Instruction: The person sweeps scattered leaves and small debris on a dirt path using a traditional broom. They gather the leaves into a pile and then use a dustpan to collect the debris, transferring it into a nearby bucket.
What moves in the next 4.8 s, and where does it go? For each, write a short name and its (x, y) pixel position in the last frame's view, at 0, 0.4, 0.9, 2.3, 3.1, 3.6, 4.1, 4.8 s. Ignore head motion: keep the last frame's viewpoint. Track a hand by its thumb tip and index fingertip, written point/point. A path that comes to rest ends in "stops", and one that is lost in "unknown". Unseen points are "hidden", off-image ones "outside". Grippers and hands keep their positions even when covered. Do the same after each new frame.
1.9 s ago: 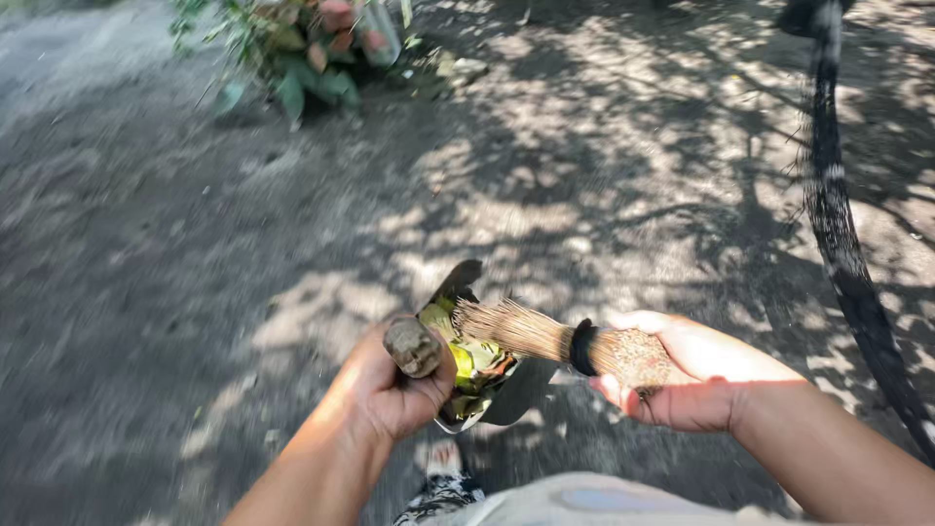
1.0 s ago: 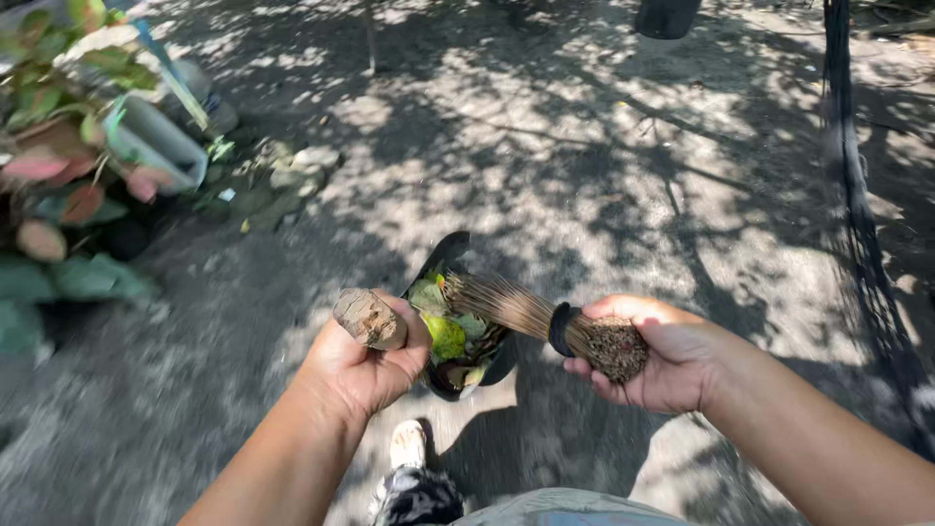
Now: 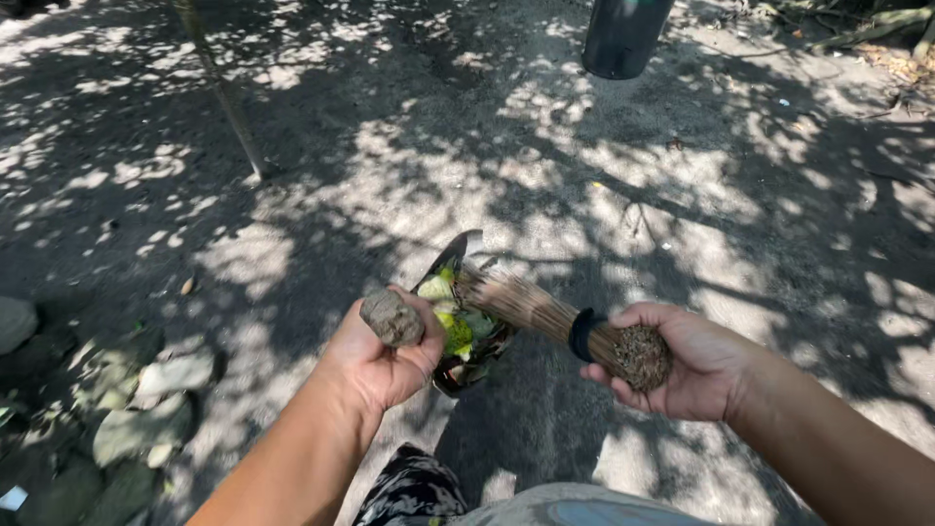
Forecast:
stick broom with black band: (548, 317) (532, 122) outside outside outside outside outside outside
black dustpan with wooden handle: (450, 321) (469, 114) outside outside outside outside outside outside
pile of green and yellow leaves: (462, 327) (481, 183) (529, 61) outside outside outside outside hidden
left hand: (406, 285)/(401, 295) (449, 80)/(443, 85) outside outside outside outside outside outside
right hand: (615, 321)/(598, 342) (570, 118)/(557, 140) outside/(601, 15) outside outside outside outside outside

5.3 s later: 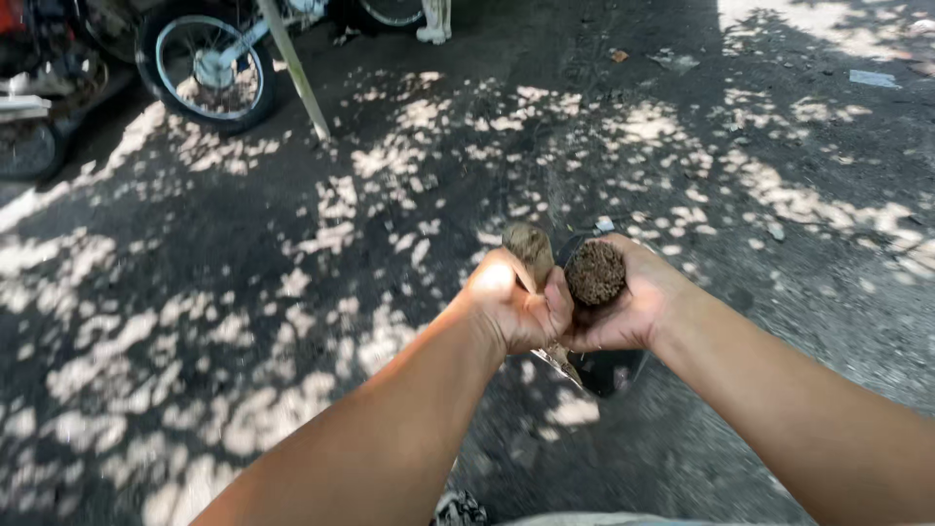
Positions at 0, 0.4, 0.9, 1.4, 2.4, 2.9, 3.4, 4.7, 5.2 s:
stick broom with black band: (593, 270) (475, 127) (390, 8) outside outside outside outside outside outside
black dustpan with wooden handle: (577, 358) (434, 176) (375, 56) (340, 9) outside outside outside outside outside
left hand: (545, 243)/(558, 263) (439, 91)/(452, 111) outside/(373, 7) outside outside outside outside/(295, 7) outside outside
right hand: (579, 239)/(549, 259) (473, 105)/(445, 116) outside/(363, 0) outside outside outside outside outside outside

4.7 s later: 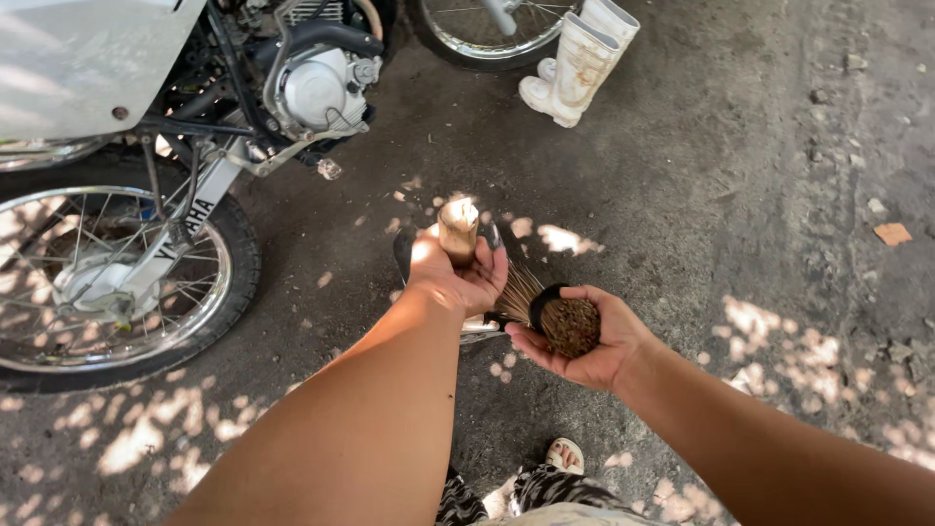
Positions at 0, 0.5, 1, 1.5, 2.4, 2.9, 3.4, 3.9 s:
stick broom with black band: (538, 307) (661, 313) (893, 275) outside outside outside outside outside
black dustpan with wooden handle: (460, 285) (533, 269) (752, 238) (932, 145) outside outside outside outside
dry orange leaf: (893, 234) (893, 234) (893, 234) (893, 234) (893, 234) (893, 234) outside outside
left hand: (439, 227)/(474, 232) (576, 233)/(582, 227) (763, 152)/(769, 152) outside outside outside outside outside
right hand: (565, 295)/(531, 313) (709, 308)/(651, 321) outside/(884, 308) outside outside outside outside outside

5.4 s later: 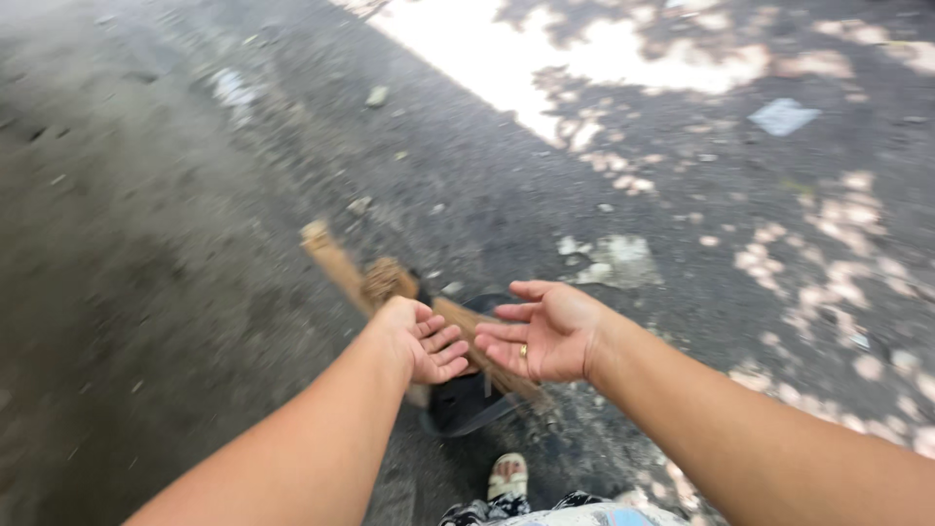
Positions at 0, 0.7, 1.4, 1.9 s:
left hand: (430, 314)/(444, 318) outside outside unknown
right hand: (514, 285)/(493, 313) outside unknown

